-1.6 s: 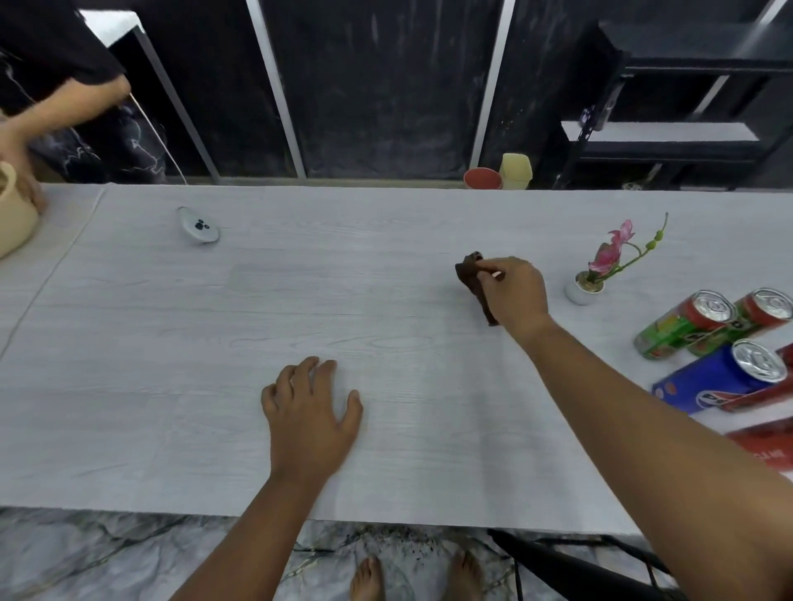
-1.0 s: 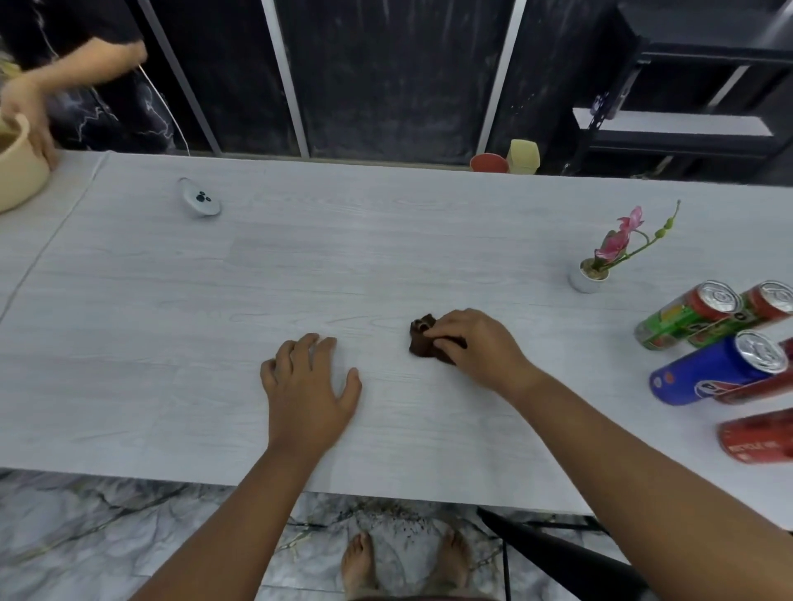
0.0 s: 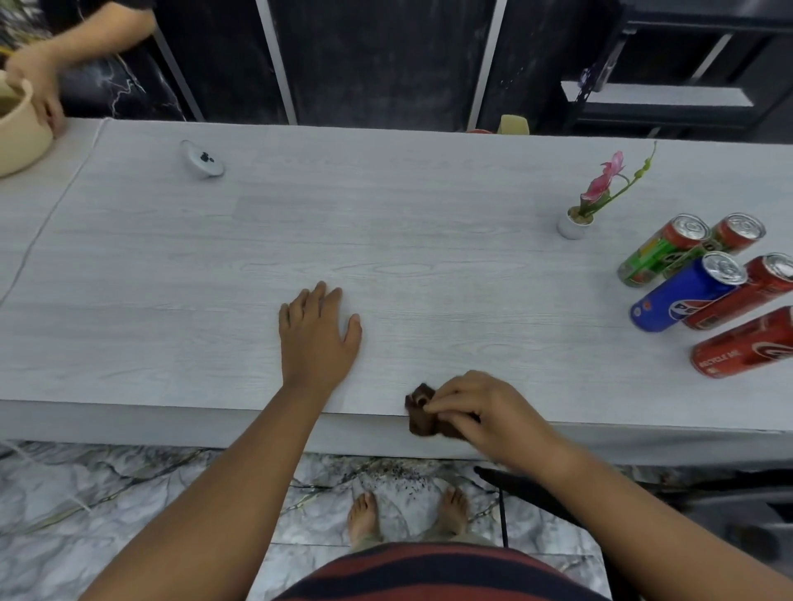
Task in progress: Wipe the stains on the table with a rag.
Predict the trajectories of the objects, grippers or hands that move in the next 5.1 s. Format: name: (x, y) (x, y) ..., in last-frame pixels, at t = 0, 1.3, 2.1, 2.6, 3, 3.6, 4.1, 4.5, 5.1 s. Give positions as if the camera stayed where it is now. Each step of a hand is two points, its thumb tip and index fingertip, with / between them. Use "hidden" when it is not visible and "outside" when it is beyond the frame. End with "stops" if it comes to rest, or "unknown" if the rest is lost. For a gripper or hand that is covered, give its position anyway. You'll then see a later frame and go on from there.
brown rag: (428, 413) (420, 381) (433, 335) (471, 353) (518, 340) (456, 354) (460, 356) (479, 371) (467, 313)
left hand: (352, 317)/(332, 293) (351, 317)/(332, 291) (351, 316)/(332, 292) (353, 315)/(333, 292) (353, 317)/(333, 293) (384, 346)/(381, 322) (428, 352)/(443, 321) (450, 363)/(459, 349) (444, 320)/(460, 298)
right hand: (444, 417)/(426, 408) (431, 384)/(419, 374) (444, 345)/(435, 324) (479, 361)/(480, 344) (520, 353)/(525, 336) (472, 352)/(483, 334) (471, 374)/(493, 348) (507, 389)/(512, 380) (501, 318)/(497, 306)

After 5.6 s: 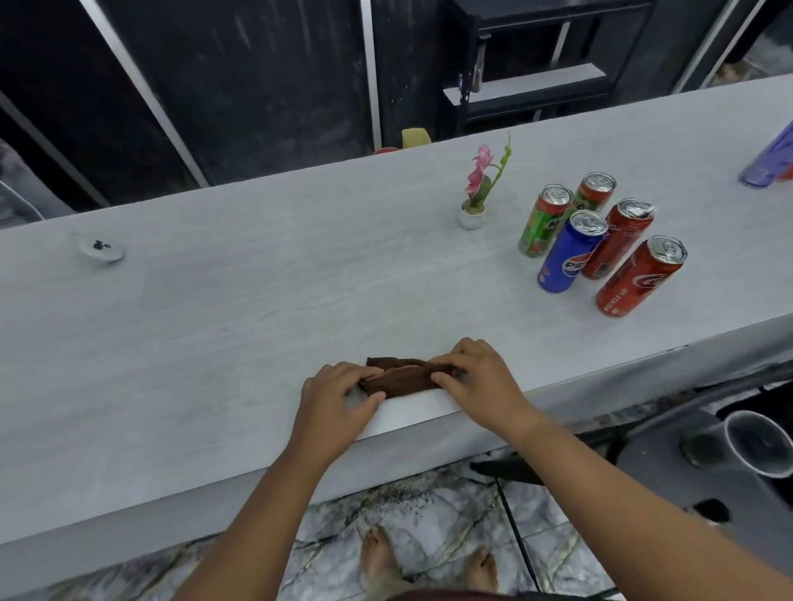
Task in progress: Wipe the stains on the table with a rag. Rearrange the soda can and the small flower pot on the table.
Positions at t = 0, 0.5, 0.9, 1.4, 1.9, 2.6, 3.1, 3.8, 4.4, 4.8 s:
brown rag: (405, 378) (473, 428) (625, 464) (743, 559) (684, 565) (657, 547) (657, 547) hidden hidden hidden
blue Pepsi can: (571, 252) (571, 252) (571, 252) (571, 252) (571, 252) (571, 252) (571, 252) (548, 254) (373, 280) (294, 293)
red Coca-Cola can: (641, 276) (641, 276) (641, 276) (641, 276) (641, 276) (641, 276) (641, 276) (605, 271) (435, 270) (364, 272)
left hand: (382, 396)/(383, 374) (451, 441)/(455, 420) (597, 457)/(613, 442) (722, 537)/(743, 527) (677, 545)/(694, 539) (708, 441)/(719, 416) (566, 306)/(552, 274) (557, 280)/(528, 250) (385, 308)/(363, 281) (311, 319)/(284, 293)
right hand: (436, 374)/(429, 362) (507, 433)/(503, 428) (683, 489)/(680, 478) outside outside (731, 477)/(746, 455) (636, 342)/(670, 314) (579, 298)/(607, 275) (423, 306)/(443, 275) (350, 307)/(375, 278)

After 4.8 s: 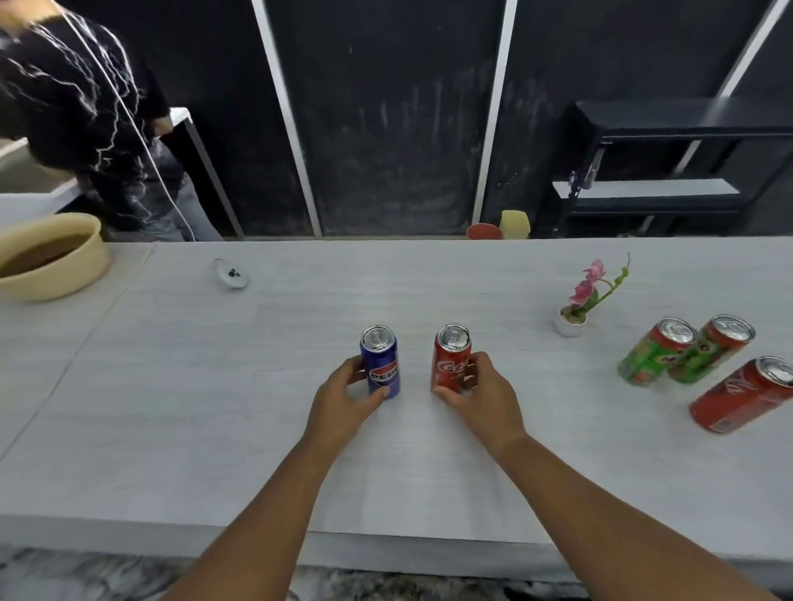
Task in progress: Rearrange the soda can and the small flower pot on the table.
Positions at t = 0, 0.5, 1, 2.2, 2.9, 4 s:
red Coca-Cola can: (451, 359) (434, 362) stops
red Coca-Cola can: (743, 395) (743, 395) (743, 395) (743, 395) (729, 391) (494, 373)
green Milo can: (655, 351) (655, 351) (655, 351) (655, 351) (650, 353) (402, 415)
left hand: (389, 391)/(371, 358) (377, 385)/(367, 352) (380, 388)/(368, 368) (587, 433)/(570, 394) (648, 382)/(626, 353) (410, 445)/(396, 411)
right hand: (430, 391)/(460, 368) (416, 391)/(445, 373) (428, 397)/(449, 373) (697, 433)/(757, 427) (689, 414)/(724, 399) (479, 410)/(501, 382)

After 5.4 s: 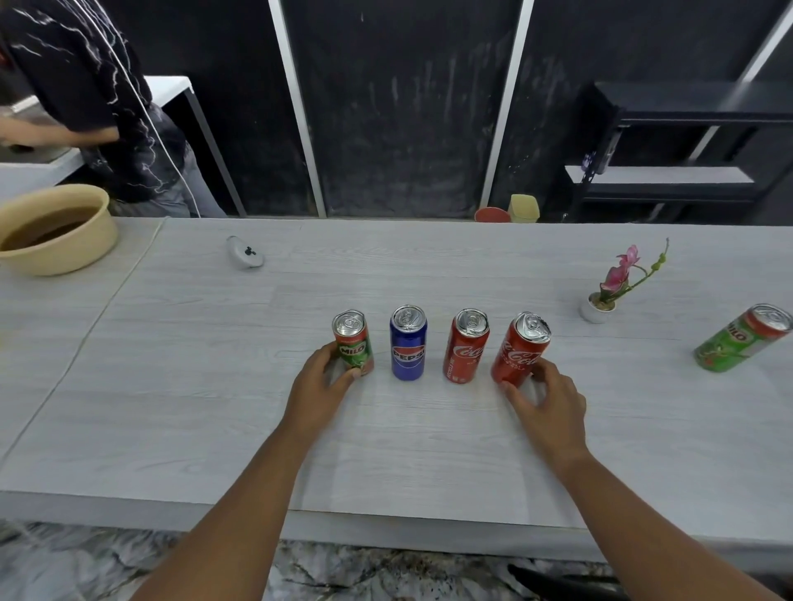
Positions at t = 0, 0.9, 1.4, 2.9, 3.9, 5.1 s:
green Milo can: (742, 338) (742, 338) (742, 338) (604, 349) (568, 353) (568, 353)
left hand: (360, 369)/(346, 343) (357, 369)/(344, 344) (402, 433)/(393, 410) (497, 457)/(482, 418) (429, 447)/(412, 415) (427, 448)/(413, 418)
right hand: (504, 383)/(529, 361) (506, 380)/(527, 360) (524, 409)/(550, 380) (585, 374)/(608, 351) (546, 380)/(564, 360) (591, 308)/(605, 312)

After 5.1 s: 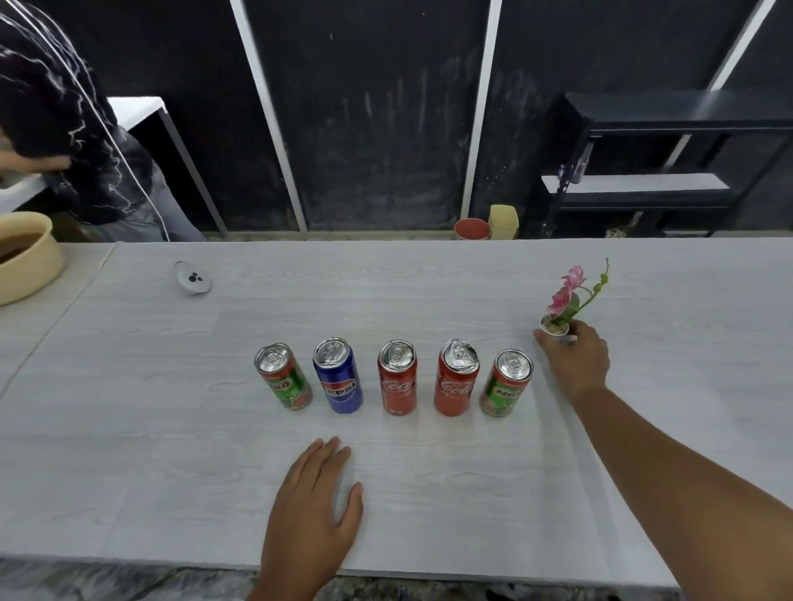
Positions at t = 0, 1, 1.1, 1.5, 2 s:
small white pot with pink flower: (555, 330) (419, 466) (411, 466) (406, 466) (402, 460)
left hand: (356, 490)/(347, 455) (340, 500)/(332, 454) stops
right hand: (538, 332)/(553, 335) (402, 481)/(429, 468) (389, 479)/(421, 459) (403, 485)/(419, 467) (396, 482)/(426, 466)

